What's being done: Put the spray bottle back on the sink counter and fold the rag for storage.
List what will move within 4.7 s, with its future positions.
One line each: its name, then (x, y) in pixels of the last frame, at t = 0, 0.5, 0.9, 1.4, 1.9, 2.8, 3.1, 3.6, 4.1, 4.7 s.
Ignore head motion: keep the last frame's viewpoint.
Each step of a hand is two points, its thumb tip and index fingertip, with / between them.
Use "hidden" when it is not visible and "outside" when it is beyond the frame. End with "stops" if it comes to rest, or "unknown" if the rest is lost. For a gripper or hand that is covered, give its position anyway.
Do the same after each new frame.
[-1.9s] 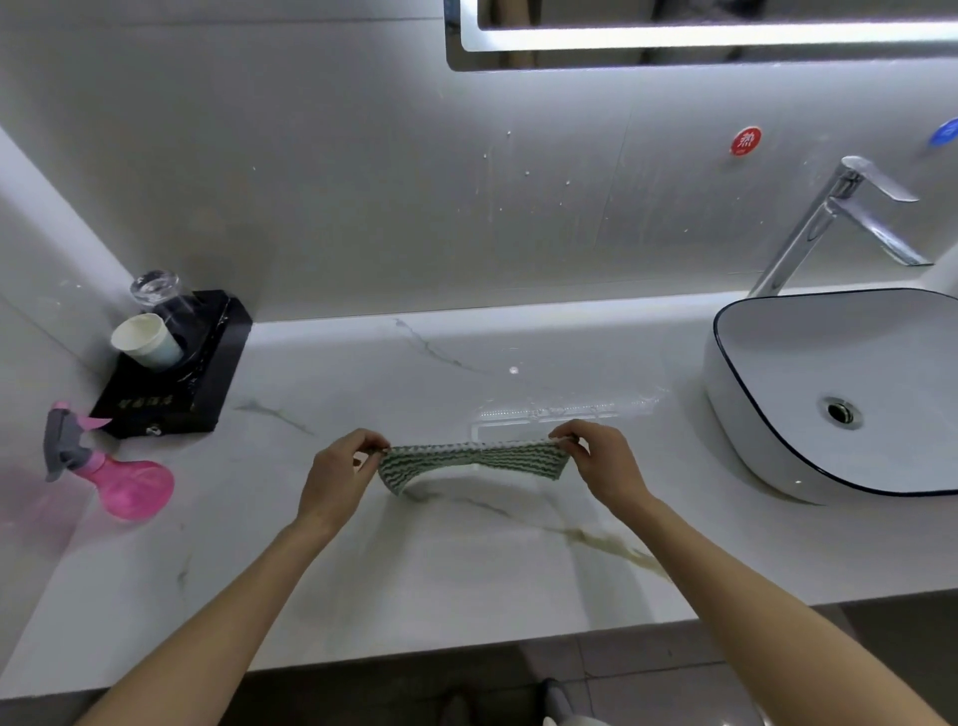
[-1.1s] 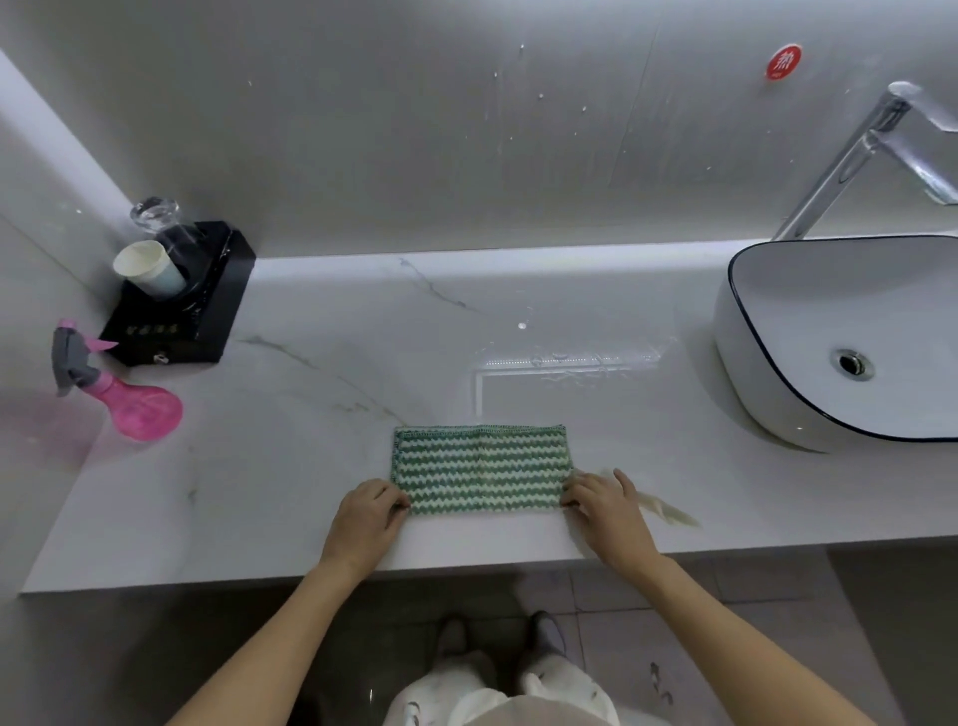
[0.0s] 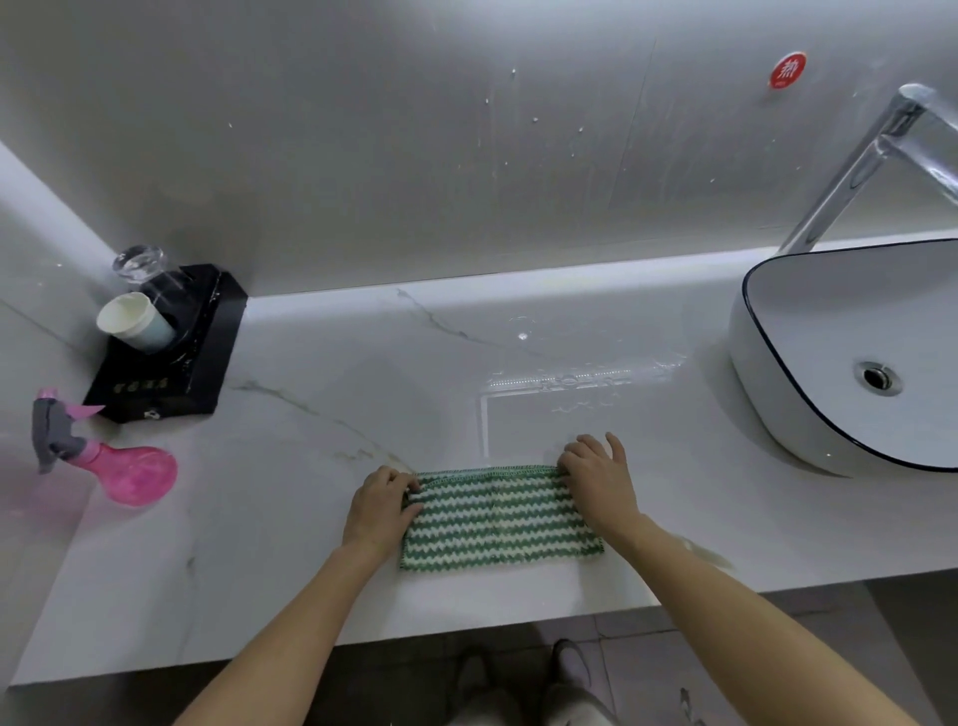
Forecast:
green and white striped rag: (497, 518) (498, 519) (498, 519) (499, 519) (499, 516) (501, 481) (500, 495) (502, 492) (520, 511) (511, 505)
left hand: (419, 499)/(416, 481) (431, 491)/(425, 479) (413, 498)/(418, 492) (412, 515)/(418, 507) (401, 502)/(406, 495) (419, 547)/(421, 540) (423, 571)/(426, 567) (560, 539)/(558, 527) (617, 571)/(605, 567) (582, 487)/(581, 480)
right hand: (580, 496)/(570, 489) (582, 472)/(569, 477) (589, 474)/(575, 476) (599, 509)/(583, 492) (600, 478)/(590, 472) (604, 507)/(605, 503) (609, 538)/(603, 534) (601, 549)/(599, 550) (612, 562)/(607, 571) (609, 565)/(612, 568)

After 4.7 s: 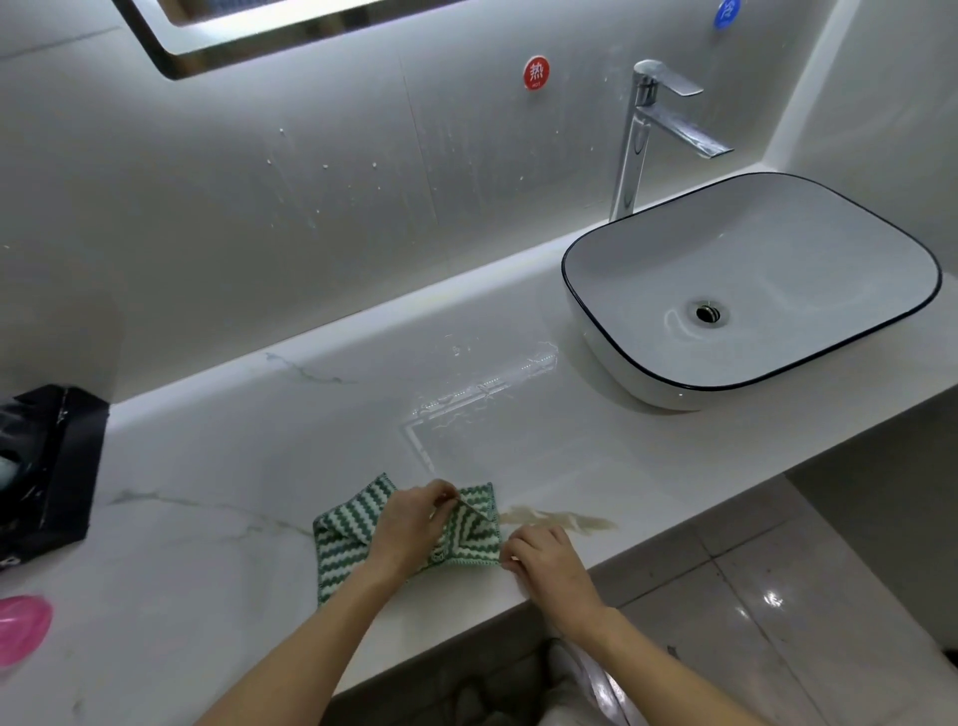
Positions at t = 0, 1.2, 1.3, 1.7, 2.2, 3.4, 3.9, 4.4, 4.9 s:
green and white striped rag: (392, 536) (433, 545) (435, 546) (432, 546) (419, 512) (415, 450) stops
left hand: (455, 496)/(456, 489) (384, 498)/(404, 471) (398, 517)/(413, 493) (387, 526)/(385, 506) (319, 461)/(320, 456) (336, 407)/(337, 393) (447, 507)/(453, 481) (476, 507)/(475, 480) (479, 495)/(480, 478)
right hand: (501, 562)/(504, 564) (447, 472)/(423, 452) (437, 470)/(420, 456) (474, 500)/(454, 484) (480, 412)/(484, 410) (464, 338)/(459, 345) (475, 373)/(498, 375) (473, 389)/(461, 363) (466, 356)/(457, 360)

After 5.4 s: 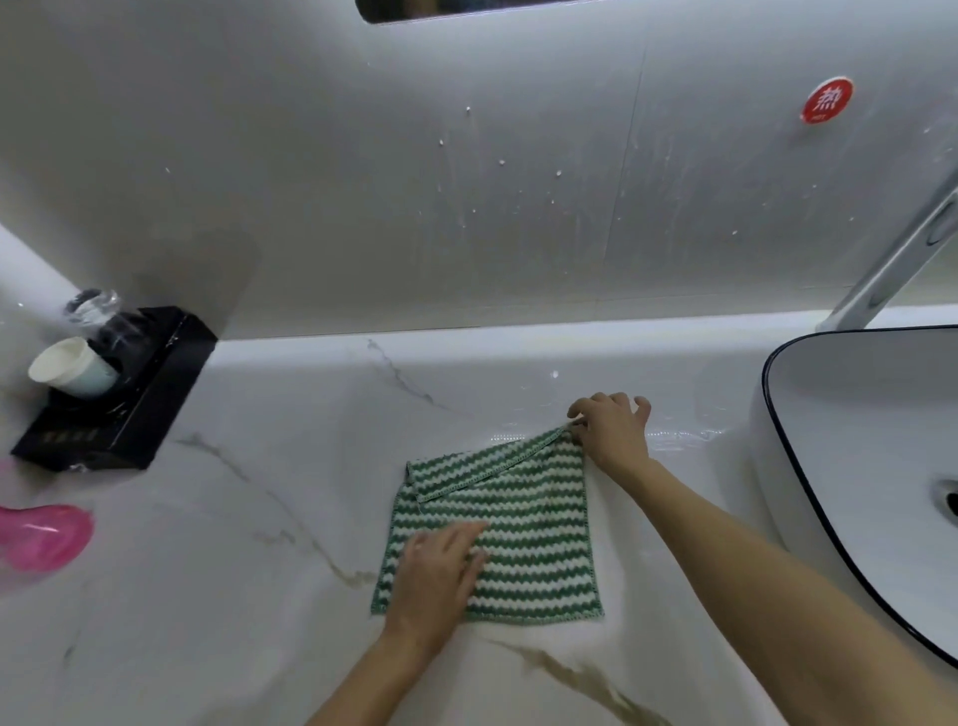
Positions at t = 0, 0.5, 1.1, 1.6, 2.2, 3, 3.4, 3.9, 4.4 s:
green and white striped rag: (494, 530) (497, 529) (496, 534) (493, 538) (483, 556) stops
left hand: (485, 553)/(491, 527) (437, 498)/(432, 478) (427, 495)/(416, 493) (421, 510)/(419, 496) (376, 524)/(376, 521) (382, 600)/(378, 603) (397, 507)/(402, 500) (397, 493)/(394, 493) (391, 504)/(390, 499)
right hand: (576, 418)/(570, 409) (585, 410)/(582, 411) (600, 426)/(598, 430) (601, 445)/(597, 448) (602, 533)/(605, 535) (602, 611)/(601, 619) (592, 510)/(585, 494) (598, 497)/(598, 493) (598, 502)/(597, 497)

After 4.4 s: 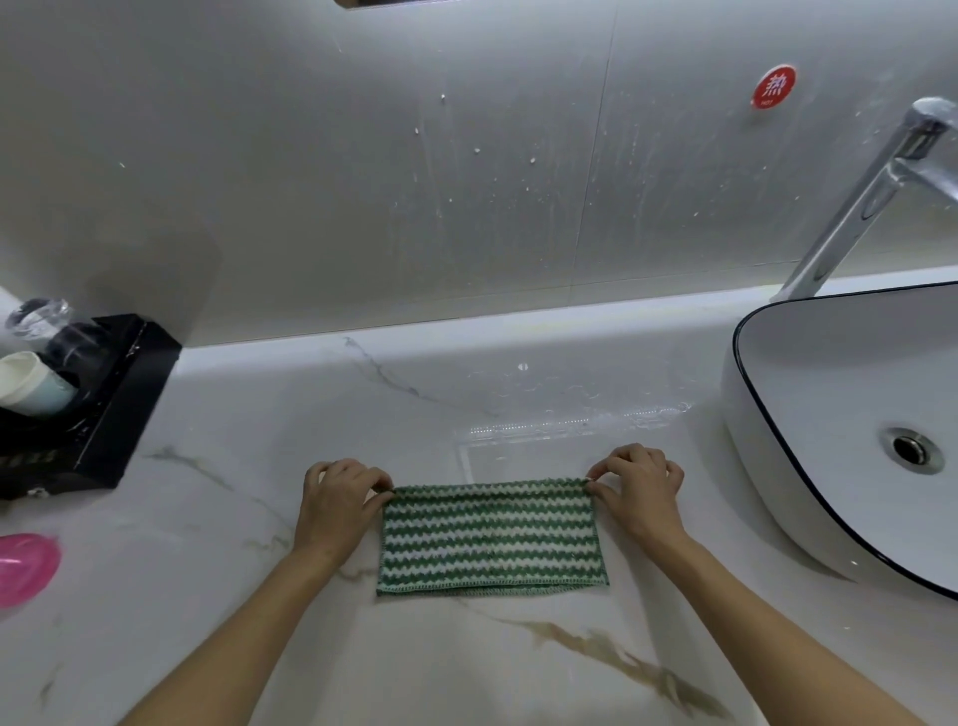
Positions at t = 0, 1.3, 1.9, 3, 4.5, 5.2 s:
green and white striped rag: (491, 537) (490, 536) (480, 526) (435, 542) stops
left hand: (387, 498)/(386, 493) (597, 578)/(588, 574) (551, 563)/(561, 554) (375, 575)/(370, 568) (422, 534)/(407, 487) (384, 580)/(375, 573)
right hand: (589, 477)/(588, 472) (584, 478)/(579, 472) (576, 474)/(561, 475) (392, 483)/(399, 470) (458, 523)/(472, 486) (488, 560)/(506, 551)

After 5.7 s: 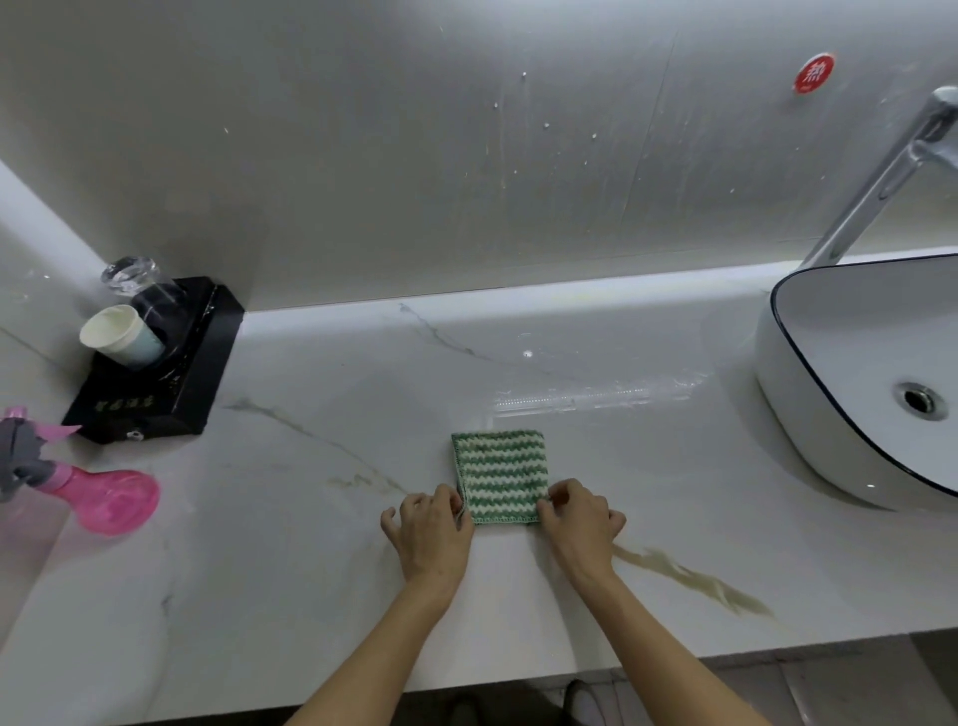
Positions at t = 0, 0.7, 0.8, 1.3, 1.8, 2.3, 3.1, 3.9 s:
green and white striped rag: (500, 477) (512, 496) (512, 497) (521, 499) (420, 521) (104, 564) (92, 631) (103, 625)
left hand: (462, 502)/(457, 501) (478, 529)/(461, 521) (486, 529)/(463, 519) (498, 521)/(485, 526) (370, 526)/(371, 538) (43, 579)/(61, 572) (24, 645)/(25, 613) (69, 565)/(78, 546)
right hand: (547, 493)/(549, 492) (556, 508)/(563, 503) (555, 510)/(563, 504) (566, 513)/(571, 502) (455, 525)/(468, 502) (150, 545)/(175, 528) (124, 610)/(161, 586) (172, 549)/(196, 530)

